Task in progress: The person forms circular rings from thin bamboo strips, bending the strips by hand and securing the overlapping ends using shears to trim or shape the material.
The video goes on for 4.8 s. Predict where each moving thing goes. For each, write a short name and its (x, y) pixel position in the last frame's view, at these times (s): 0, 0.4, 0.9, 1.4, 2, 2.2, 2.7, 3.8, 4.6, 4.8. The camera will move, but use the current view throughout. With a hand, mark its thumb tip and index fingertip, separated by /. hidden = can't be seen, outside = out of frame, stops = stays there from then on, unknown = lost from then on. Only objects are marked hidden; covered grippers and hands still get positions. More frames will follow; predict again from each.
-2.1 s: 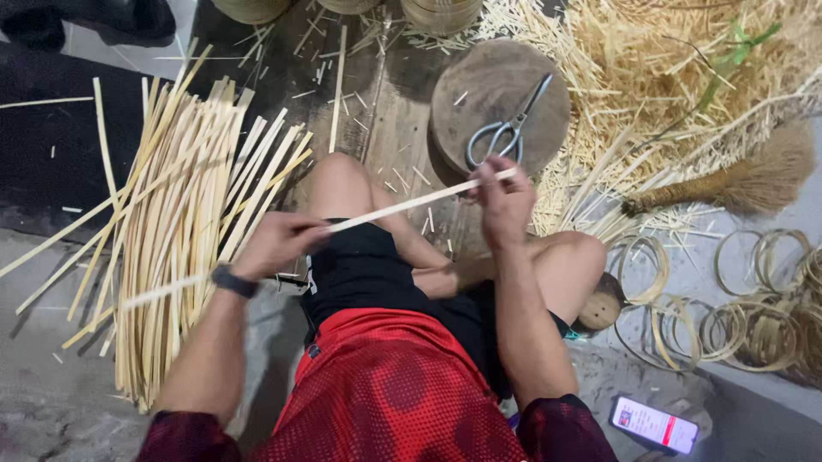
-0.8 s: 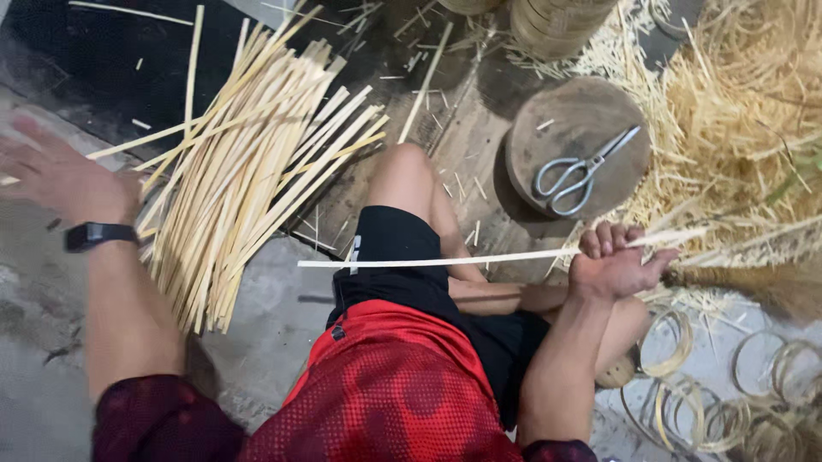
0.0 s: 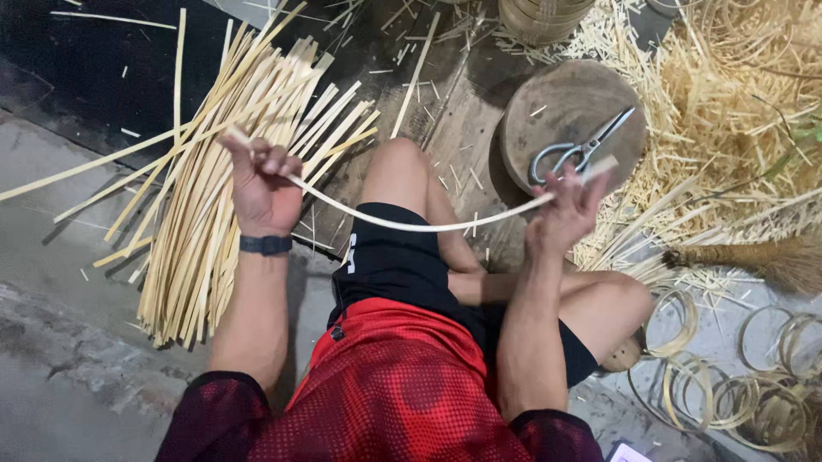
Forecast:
flat bamboo strip: (424, 227) (410, 236) (404, 229) (414, 235) (476, 222) (460, 198) (444, 198) (521, 136) (541, 163) (520, 154)
thin bamboo binding strip: hidden hidden hidden hidden hidden hidden (661, 214) (524, 215) (585, 275) (578, 298)
left hand: (225, 145)/(246, 134) (398, 178)/(395, 186) (432, 203)/(419, 209) (423, 220)/(414, 236) (439, 195)/(438, 212) (421, 180)/(422, 194) (417, 184)/(418, 196) (493, 166)/(495, 174) (512, 212)/(517, 207) (492, 195)/(493, 201)
right hand: (565, 178)/(601, 169) (463, 198)/(437, 183) (443, 215)/(437, 206) (449, 235)/(441, 223) (514, 223)/(525, 214) (632, 219)/(635, 216) (618, 235)/(620, 235) (636, 310)/(641, 309) (516, 224)/(520, 215) (503, 228)/(507, 229)

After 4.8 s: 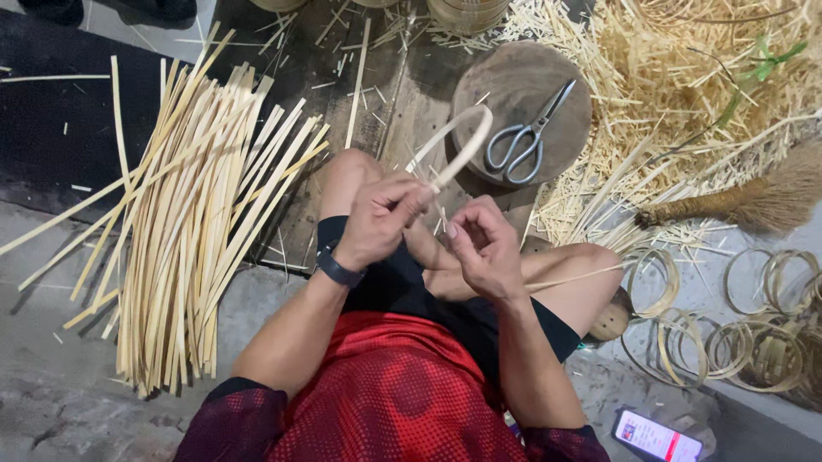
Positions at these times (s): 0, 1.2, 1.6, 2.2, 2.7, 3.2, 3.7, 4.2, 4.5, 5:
flat bamboo strip: (447, 150) (434, 161) (454, 188) (425, 183) (493, 224) (398, 142) (437, 195) (447, 178) (515, 293) (454, 193)
thin bamboo binding strip: (533, 284) (509, 299) (528, 303) (521, 258) (484, 220) (443, 199) (442, 211) (403, 254) (518, 275) (450, 203)
left hand: (428, 197)/(433, 201) (416, 197)/(424, 196) (422, 212)/(427, 216) (434, 227)/(429, 228) (448, 236)/(458, 243) (358, 151)/(365, 163) (432, 230)/(445, 226) (405, 195)/(414, 205) (468, 293)/(473, 302) (429, 232)/(439, 230)
right hand: (449, 227)/(453, 227) (452, 221)/(453, 220) (455, 217)/(458, 213) (443, 205)/(450, 200) (495, 200)/(486, 210) (526, 216)/(513, 217) (457, 223)/(470, 212) (455, 250)/(452, 240) (453, 194)/(449, 196) (439, 255)/(437, 243)

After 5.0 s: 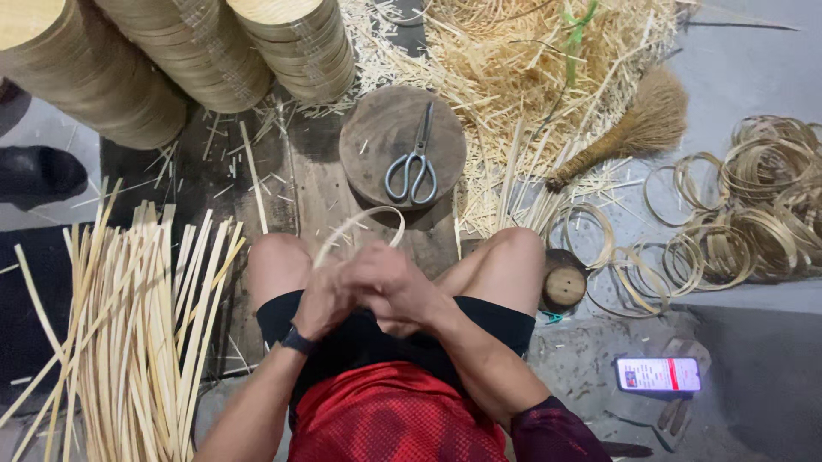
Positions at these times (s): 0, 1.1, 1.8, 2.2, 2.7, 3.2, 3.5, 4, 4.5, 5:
flat bamboo strip: (360, 235) (368, 239) (369, 297) (359, 327) (365, 270) (369, 272) (362, 287) (359, 262) (348, 252) (323, 236)
thin bamboo binding strip: (353, 244) (271, 291) (377, 372) (365, 240) (343, 222) (349, 245) (312, 231) (270, 241) (369, 371) (415, 342)
left hand: (352, 277)/(361, 272) (329, 255)/(328, 238) (348, 248)/(346, 242) (347, 268)/(350, 261) (359, 255)/(365, 256) (359, 253)/(363, 249) (363, 245)/(371, 255) (316, 234)/(311, 238) (315, 266)/(318, 249) (304, 248)/(302, 236)
right hand: (354, 291)/(346, 281) (364, 292)/(358, 290) (364, 236)/(358, 239) (372, 205)/(365, 203) (354, 246)/(362, 230) (367, 253)/(365, 250) (371, 250)/(367, 242) (372, 243)/(370, 228) (334, 278)/(343, 290) (401, 206)/(399, 223)

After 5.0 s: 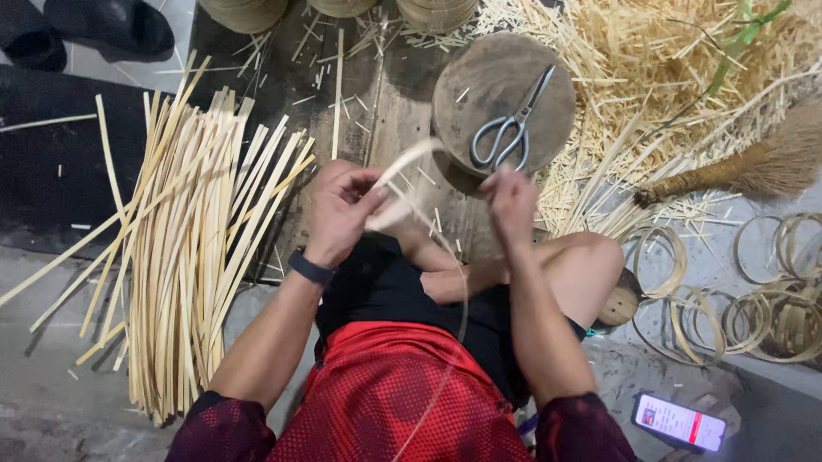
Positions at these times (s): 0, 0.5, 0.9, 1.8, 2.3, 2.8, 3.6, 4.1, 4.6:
metal shears: (516, 121) (515, 134) (453, 249) (460, 228) (509, 128) stops
flat bamboo strip: (405, 184) (381, 170) (377, 156) (353, 171) (387, 207) (440, 276) (441, 287) hidden hidden
thin bamboo binding strip: (460, 321) (490, 272) (375, 163) (449, 127) (492, 132) (492, 132) (492, 132) (478, 144) (457, 157)
left hand: (383, 189)/(384, 176) (358, 176)/(364, 171) (366, 173)/(368, 167) (330, 172)/(333, 166) (336, 183)/(346, 185) (422, 181)/(432, 213) (415, 194)/(424, 230) (238, 278)/(211, 276) (239, 273)/(235, 268)
right hand: (493, 176)/(482, 192) (496, 169)/(516, 164) (445, 269)/(463, 263) (458, 247)/(479, 239) (500, 153)/(511, 140) (426, 230)/(427, 211) (431, 237)/(431, 225) (458, 145)/(466, 131) (418, 145)/(417, 137)

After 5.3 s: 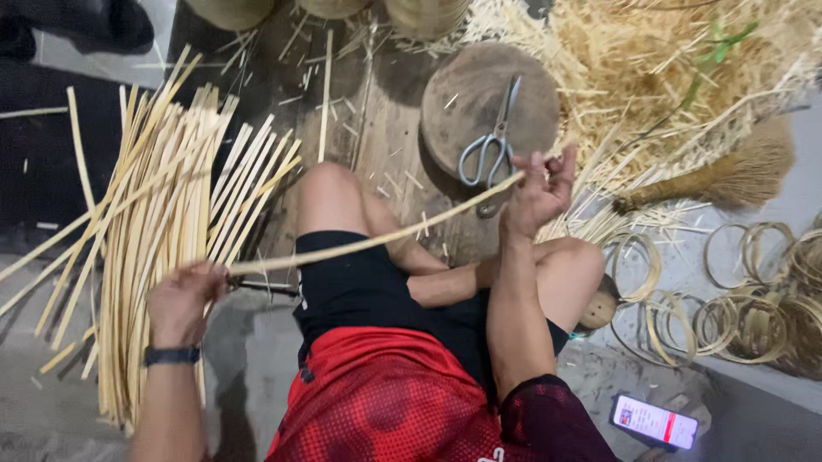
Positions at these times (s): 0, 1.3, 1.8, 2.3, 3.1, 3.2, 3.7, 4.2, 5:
thin bamboo binding strip: (527, 193) (377, 250) (371, 225) (375, 218) (377, 189) (374, 198) (452, 200) (389, 216) (370, 219)
flat bamboo strip: (385, 237) (341, 249) (365, 207) (355, 166) (380, 199) (368, 204) (453, 238) (381, 194) (382, 190)
left hand: (215, 272)/(212, 269) (369, 219)/(354, 232) (343, 219)/(348, 231) (323, 203)/(335, 206) (369, 226)/(374, 218) (379, 226)/(383, 222) (413, 252)/(422, 263) (389, 236)/(392, 229) (389, 252)/(398, 247)
right hand: (529, 157)/(567, 142) (364, 226)/(366, 223) (396, 232)/(396, 219) (419, 234)/(425, 233) (402, 216)/(405, 198) (384, 215)/(388, 201) (419, 193)/(413, 203) (402, 232)/(405, 221) (394, 246)/(390, 249)

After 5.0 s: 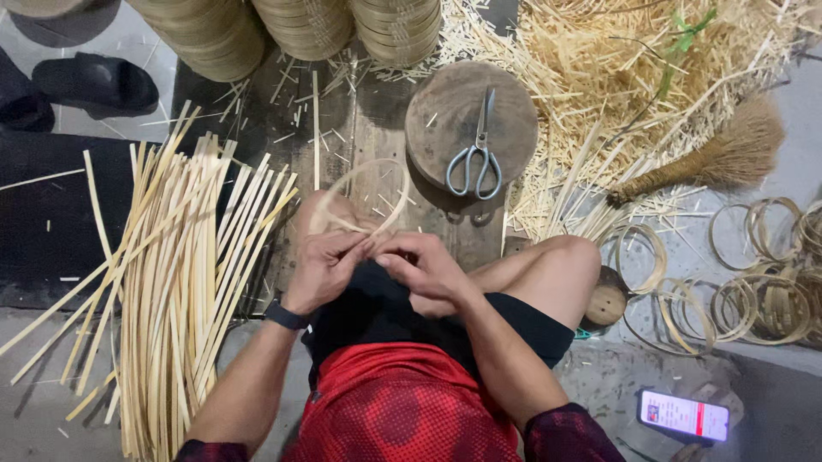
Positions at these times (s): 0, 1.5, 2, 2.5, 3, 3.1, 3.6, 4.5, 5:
metal shears: (479, 148) (479, 148) (479, 148) (479, 148) (479, 148) (479, 148) (479, 148) (474, 155) (437, 266)
thin bamboo binding strip: (353, 226) (359, 241) (375, 327) (341, 309) (316, 213) (300, 184) (339, 268) (356, 180) (376, 164)
flat bamboo strip: (363, 199) (376, 207) (369, 289) (346, 280) (366, 240) (349, 204) (366, 220) (335, 186) (353, 174)
left hand: (375, 257)/(384, 252) (355, 230)/(346, 216) (349, 253)/(354, 250) (363, 238)/(371, 239) (333, 209)/(327, 211) (318, 200)/(311, 197) (329, 223)/(333, 213) (314, 203)/(322, 197) (339, 195)/(344, 191)
right hand: (380, 250)/(377, 254) (349, 233)/(335, 228) (352, 261)/(347, 253) (378, 232)/(379, 227) (411, 208)/(406, 197) (419, 201)/(407, 195) (348, 290)/(360, 300) (462, 193)/(486, 180) (428, 275)/(437, 269)

